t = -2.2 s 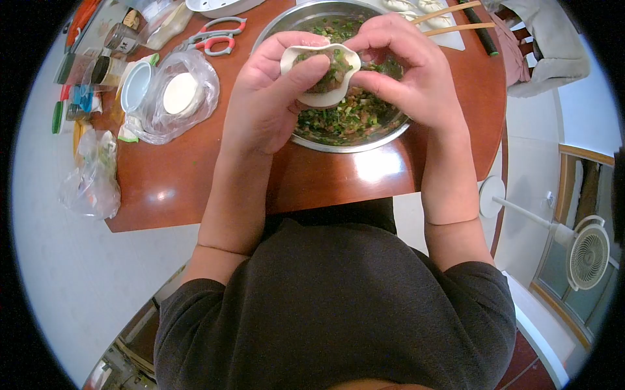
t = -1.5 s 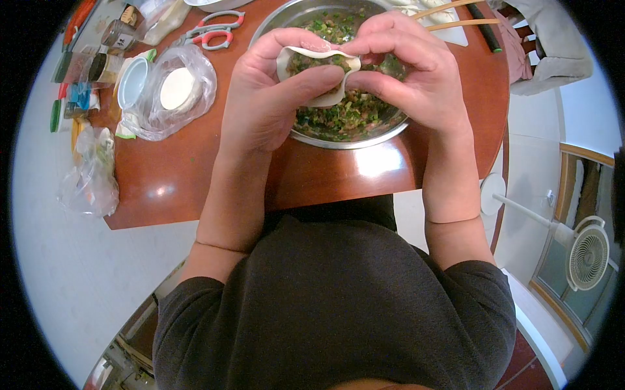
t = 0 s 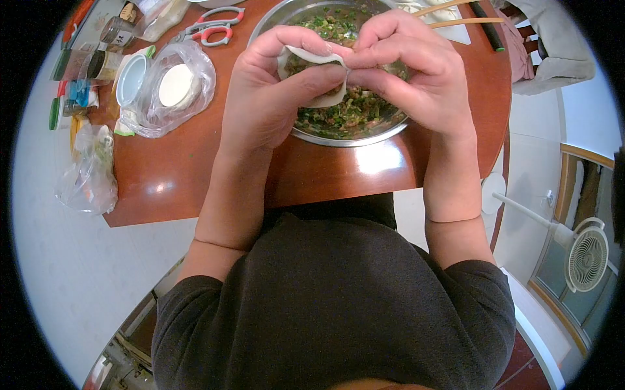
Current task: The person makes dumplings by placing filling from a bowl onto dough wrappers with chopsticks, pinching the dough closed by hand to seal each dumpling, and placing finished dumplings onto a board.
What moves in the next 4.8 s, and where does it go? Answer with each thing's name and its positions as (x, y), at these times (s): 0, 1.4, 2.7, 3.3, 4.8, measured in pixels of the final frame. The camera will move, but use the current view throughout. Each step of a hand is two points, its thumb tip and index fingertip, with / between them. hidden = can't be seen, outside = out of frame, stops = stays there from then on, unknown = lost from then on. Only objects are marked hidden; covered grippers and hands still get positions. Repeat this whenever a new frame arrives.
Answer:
dumpling wrapper with green filling: (314, 73) (315, 68) (318, 68) (335, 45) (335, 70)
left hand: (334, 73)/(326, 46) (337, 67)/(332, 44) (326, 61)/(327, 45) (307, 45)/(313, 27) (333, 63)/(332, 48)
right hand: (359, 77)/(354, 63) (353, 71)/(342, 50) (346, 64)/(346, 53) (369, 42)/(363, 31) (361, 68)/(353, 61)

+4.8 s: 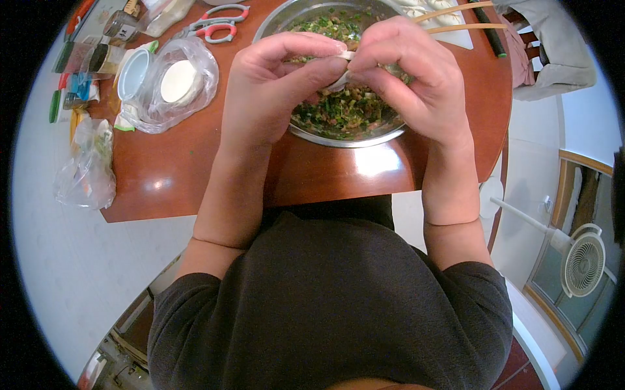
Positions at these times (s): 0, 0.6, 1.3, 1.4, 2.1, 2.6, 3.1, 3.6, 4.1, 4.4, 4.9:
dumpling wrapper with green filling: (339, 70) (339, 69) (345, 65) (345, 64) (342, 71) (345, 69) (340, 66) (336, 67) (343, 74) (349, 77) (353, 51)
left hand: (337, 63)/(336, 48) (340, 67)/(340, 48) (331, 64)/(328, 49) (328, 64)/(327, 47) (338, 71)/(328, 49) (333, 66)/(330, 43) (330, 58)/(331, 46) (330, 57)/(332, 46) (337, 73)/(333, 62) (337, 74)/(334, 65) (329, 47)/(319, 9)
right hand: (364, 69)/(356, 62) (361, 64)/(353, 52) (367, 58)/(360, 50) (367, 58)/(360, 49) (363, 62)/(355, 52) (362, 58)/(359, 52) (364, 59)/(355, 46) (357, 78)/(353, 69) (360, 71)/(352, 60) (360, 70)/(346, 57) (376, 45)/(374, 35)

